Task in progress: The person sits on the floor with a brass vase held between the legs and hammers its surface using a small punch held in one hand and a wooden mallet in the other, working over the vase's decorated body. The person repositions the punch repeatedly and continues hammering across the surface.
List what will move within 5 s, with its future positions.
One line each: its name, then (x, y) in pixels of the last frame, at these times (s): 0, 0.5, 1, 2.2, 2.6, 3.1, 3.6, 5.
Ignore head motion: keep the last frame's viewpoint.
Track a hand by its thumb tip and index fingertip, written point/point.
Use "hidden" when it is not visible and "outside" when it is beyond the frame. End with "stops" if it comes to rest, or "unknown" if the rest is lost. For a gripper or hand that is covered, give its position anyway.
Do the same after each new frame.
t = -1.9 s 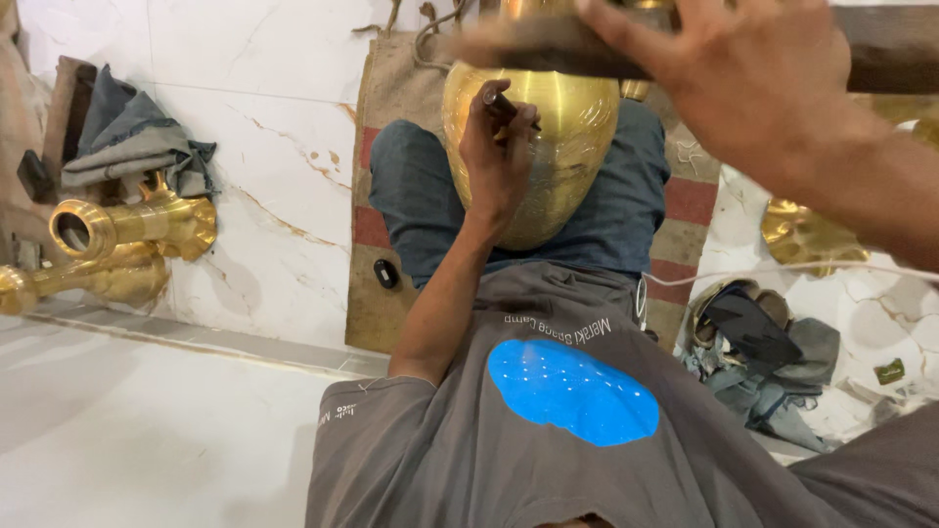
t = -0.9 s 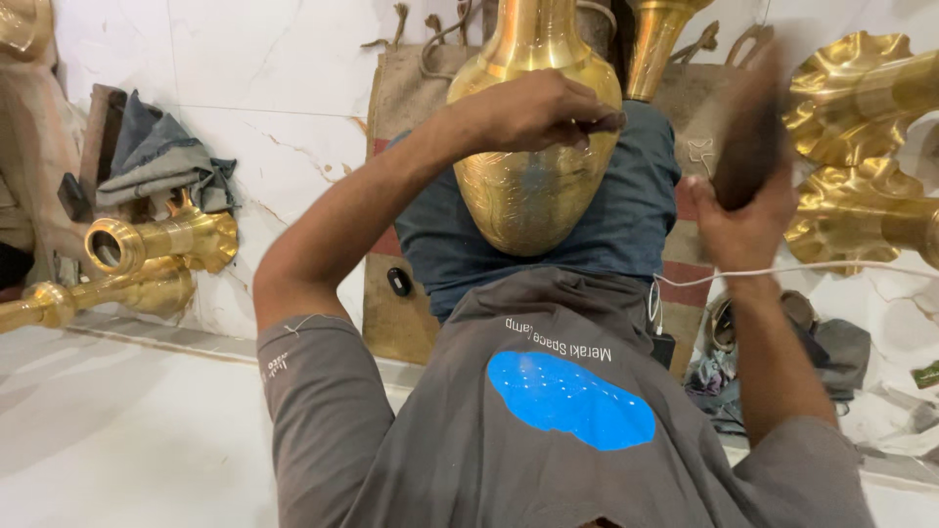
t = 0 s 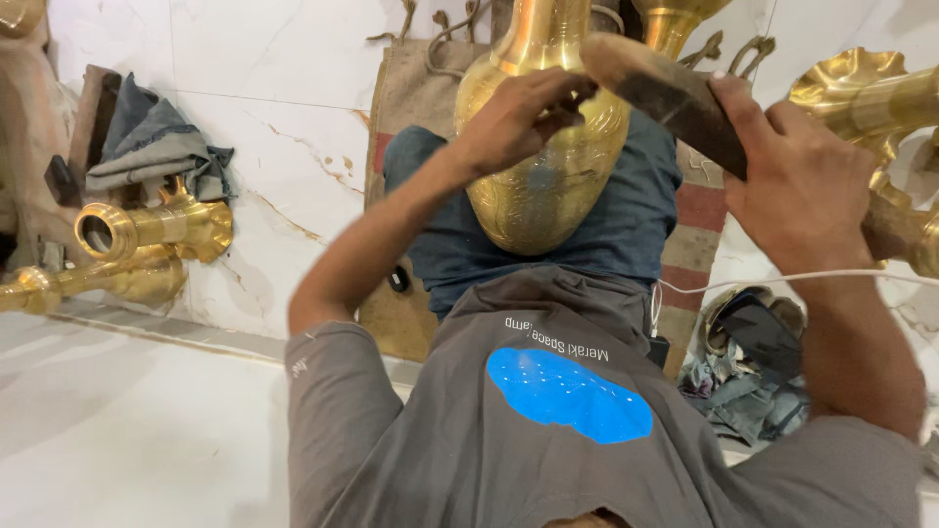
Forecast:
wooden mallet: (734, 135) (696, 69) (675, 68) (634, 78) (667, 98) (694, 95) (640, 62) (679, 112)
small metal punch: (572, 98) (515, 147) (525, 116) (518, 139) (517, 136) (517, 134) (517, 131) hidden
left hand: (574, 109)/(582, 76) (543, 138)/(523, 136) (549, 122)/(539, 110) (537, 134)/(519, 120) (538, 156)/(528, 143) (548, 144)/(524, 130) (536, 131)/(515, 112) (531, 139)/(522, 124)
right hand: (724, 164)/(740, 89) (680, 88)/(604, 37) (670, 74)/(585, 32) (650, 82)/(578, 64) (594, 125)/(545, 116) (662, 111)/(605, 87) (651, 95)/(584, 45) (687, 116)/(597, 69)

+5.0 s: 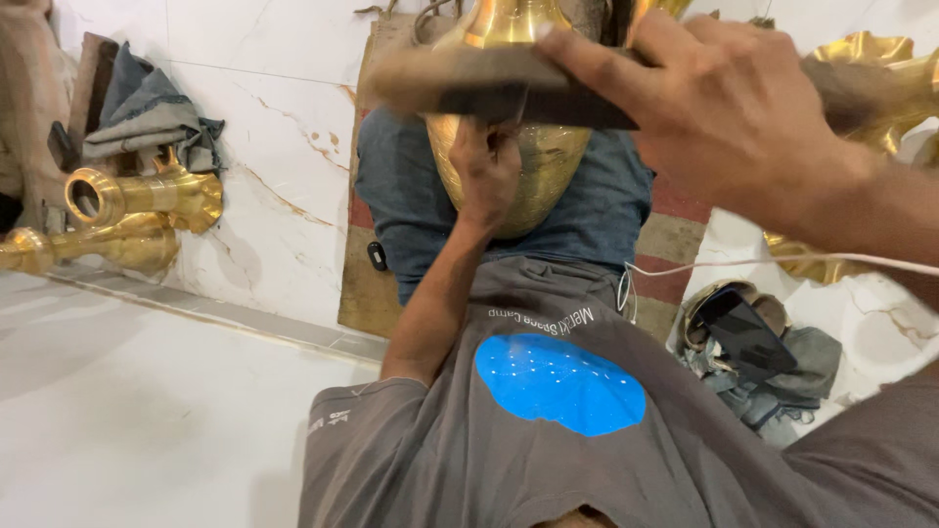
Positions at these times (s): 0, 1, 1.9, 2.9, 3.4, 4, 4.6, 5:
wooden mallet: (638, 88) (685, 126) (667, 135) hidden hidden hidden (735, 148) (804, 53)
small metal punch: hidden (585, 99) (450, 131) (454, 115) (449, 123) (482, 68) (568, 70) (576, 76)
left hand: (514, 120)/(504, 103) (571, 119)/(604, 94) (444, 111)/(446, 111) (447, 97)/(452, 96) (444, 105)/(449, 105) (492, 57)/(481, 20) (572, 99)/(584, 48) (574, 111)/(593, 64)
right hand: (651, 94)/(551, 39) (684, 168)/(748, 112) (635, 168)/(654, 116) (924, 289)/outside (931, 326)/outside (901, 336)/outside (755, 189)/(758, 94) (758, 122)/(793, 53)

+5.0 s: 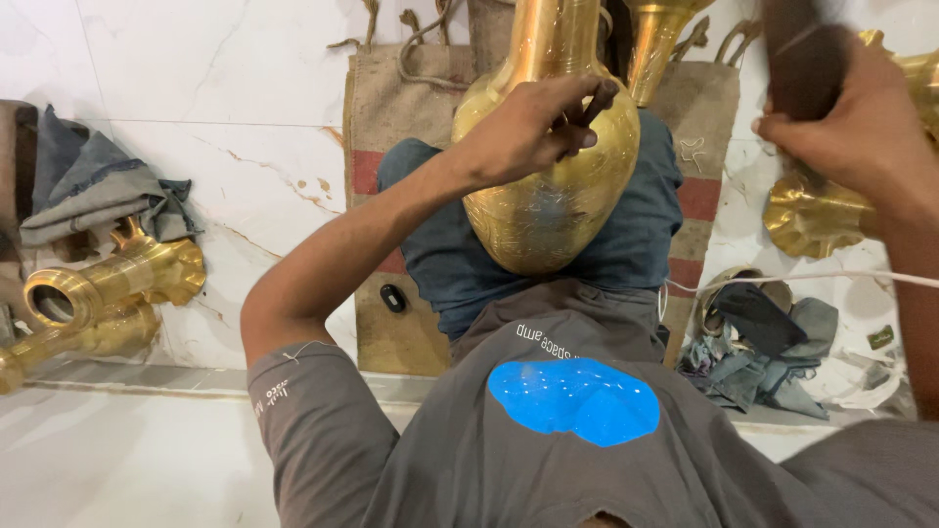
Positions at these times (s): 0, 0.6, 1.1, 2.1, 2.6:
wooden mallet: (804, 62) (818, 141) (724, 200) (766, 233) (708, 214)
small metal punch: (593, 106) (621, 149) (619, 189) (601, 206) (593, 206)
left hand: (593, 140)/(610, 93) (603, 173)/(642, 144) (589, 198)/(610, 189) (577, 215)/(607, 215) (573, 215)/(600, 216)
right hand: (763, 128)/(792, 61) (724, 174)/(753, 150) (712, 180)/(750, 172) (710, 184)/(731, 185) (715, 174)/(730, 184)

